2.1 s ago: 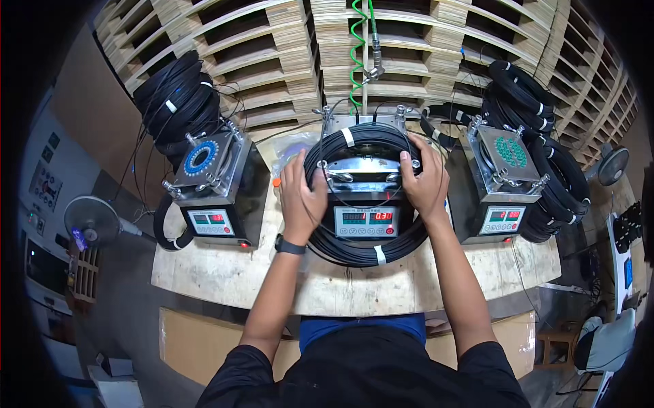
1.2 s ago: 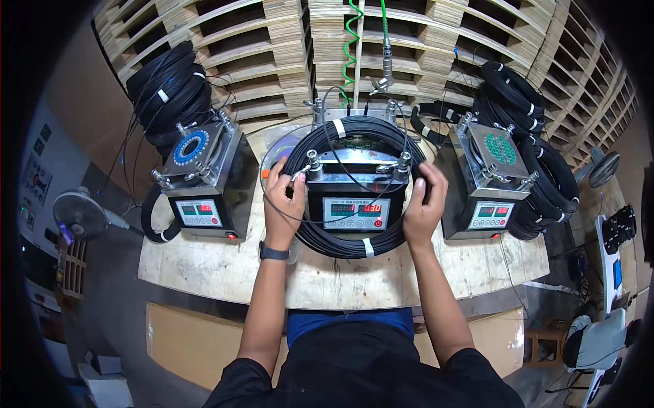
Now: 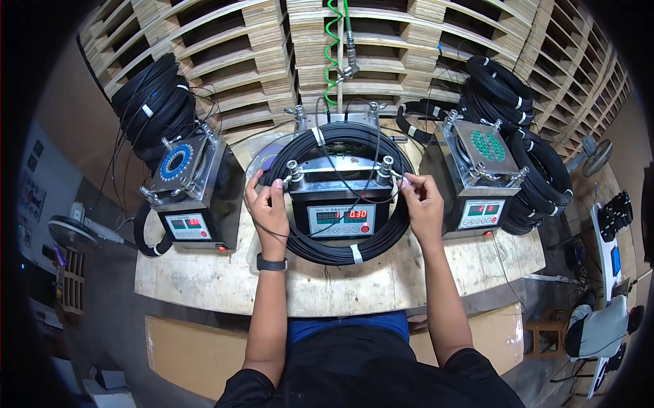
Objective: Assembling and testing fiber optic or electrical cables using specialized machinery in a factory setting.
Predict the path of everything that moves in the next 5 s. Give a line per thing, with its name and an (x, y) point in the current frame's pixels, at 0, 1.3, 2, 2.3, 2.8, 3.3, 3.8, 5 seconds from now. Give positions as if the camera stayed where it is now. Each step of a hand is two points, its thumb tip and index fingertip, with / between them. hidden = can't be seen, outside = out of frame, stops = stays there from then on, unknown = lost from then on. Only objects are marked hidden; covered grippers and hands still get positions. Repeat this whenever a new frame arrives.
left hand: (278, 183)/(280, 198) (315, 210)/(263, 206) (293, 192)/(286, 198) (284, 193)/(271, 189) (281, 193)/(274, 185) (281, 195)/(279, 189) (311, 195)/(256, 166) (276, 193)/(273, 205)
right hand: (403, 186)/(406, 180) (375, 208)/(369, 214) (403, 193)/(417, 180) (396, 196)/(416, 173) (402, 192)/(409, 175) (403, 190)/(410, 174) (403, 185)/(411, 171) (407, 192)/(414, 187)

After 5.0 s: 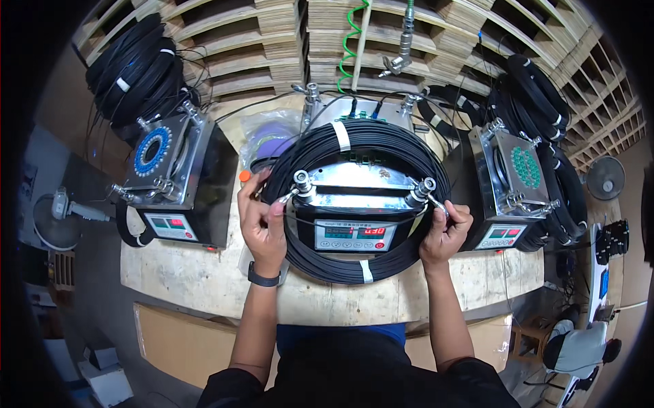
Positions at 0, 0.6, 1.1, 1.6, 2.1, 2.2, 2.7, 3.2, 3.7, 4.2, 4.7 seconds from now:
metal clamp with lever: (311, 93) (311, 93) (311, 93) (311, 93) (315, 94) (314, 93) (317, 84) (316, 93) (319, 90) (299, 87) (296, 89)
left hand: (281, 202)/(274, 212) (304, 185)/(248, 154) (305, 183)/(247, 155) (258, 149)/(233, 126) (342, 93)/(311, 94) (343, 94)/(314, 97) (326, 84)/(312, 101) (339, 86)/(321, 112) (343, 90)/(326, 112) (318, 86)/(279, 85) (314, 88)/(285, 86)
right hand: (437, 210)/(446, 204) (373, 261)/(376, 247) (370, 257)/(373, 242) (460, 181)/(473, 161) (398, 97)/(419, 95) (396, 99)/(419, 96) (397, 96)/(418, 97) (400, 99)/(423, 97) (413, 101)/(424, 109) (404, 105)/(404, 110) (404, 105)/(398, 108)

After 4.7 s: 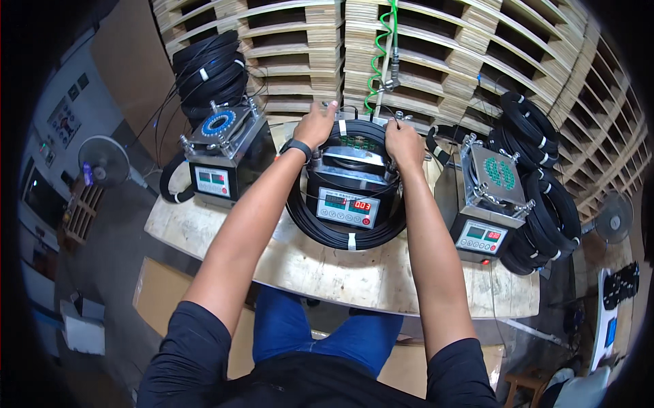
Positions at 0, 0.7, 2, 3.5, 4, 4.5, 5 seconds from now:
metal clamp with lever: (324, 106) (337, 109) stops
left hand: (335, 105)/(318, 104) (336, 113)/(331, 117) (350, 98)/(348, 114) (349, 105)/(339, 121) stops
right hand: (393, 121)/(393, 126) (398, 121)/(406, 128) (380, 114)/(416, 124) (384, 114)/(412, 127) stops

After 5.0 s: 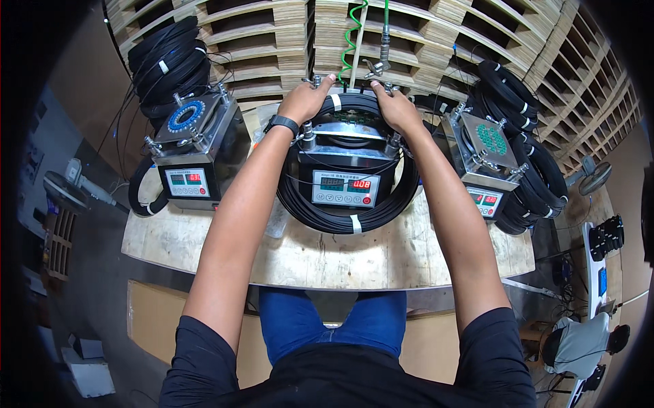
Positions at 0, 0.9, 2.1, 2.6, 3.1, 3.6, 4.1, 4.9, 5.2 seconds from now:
left hand: (332, 77)/(311, 94) (329, 78)/(303, 91) (321, 87)/(309, 83) (327, 83)/(300, 94) stops

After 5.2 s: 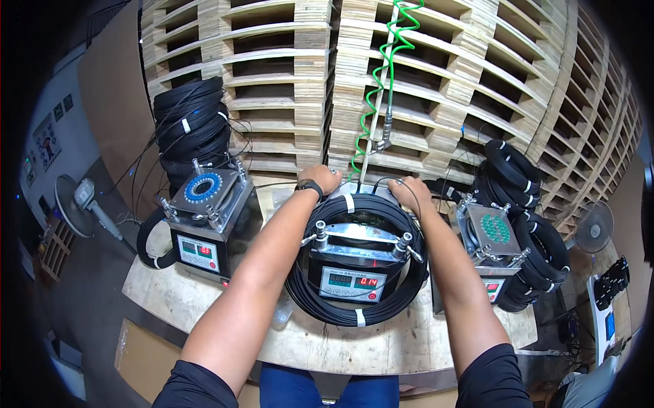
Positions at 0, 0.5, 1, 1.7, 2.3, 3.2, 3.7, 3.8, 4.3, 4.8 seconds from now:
left hand: (340, 173)/(325, 176) (338, 173)/(323, 177) (341, 176)/(333, 175) (341, 177)/(333, 178) (339, 179)/(326, 177) (340, 172)/(324, 178) (340, 175)/(332, 178) (341, 175)/(332, 179) (339, 172)/(324, 177) (306, 180)/(298, 178)
right hand: (391, 181)/(401, 187) (391, 180)/(397, 186) (391, 183)/(392, 183) (388, 186)/(388, 186) (388, 187)/(392, 182) (391, 181)/(405, 186) (392, 183)/(394, 185) (393, 183)/(395, 185) (391, 181)/(392, 183) (436, 205)/(429, 204)

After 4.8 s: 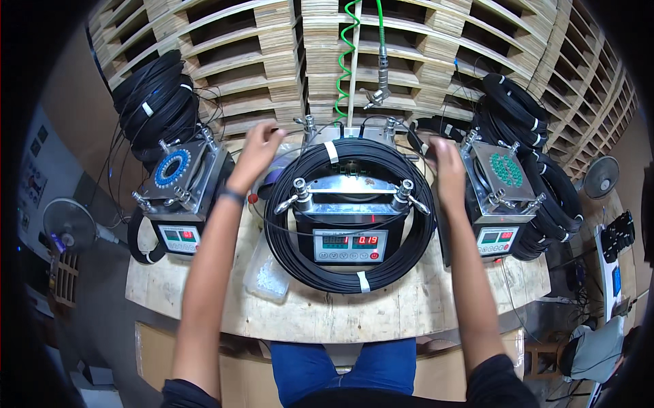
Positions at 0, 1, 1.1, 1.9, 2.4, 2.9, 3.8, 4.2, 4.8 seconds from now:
left hand: (287, 134)/(279, 134) (301, 200)/(285, 216) (300, 201)/(284, 214) (295, 154)/(285, 156) (292, 157)/(286, 156) (291, 188)/(283, 196) (298, 202)/(280, 210) (240, 145)/(249, 154) (307, 120)/(320, 134)
right hand: (441, 147)/(433, 146) (405, 201)/(415, 205) (408, 199)/(417, 203) (433, 158)/(421, 154) (433, 158)/(422, 159) (420, 186)/(428, 194) (417, 207)/(425, 206) (440, 143)/(434, 148) (388, 118)/(387, 127)

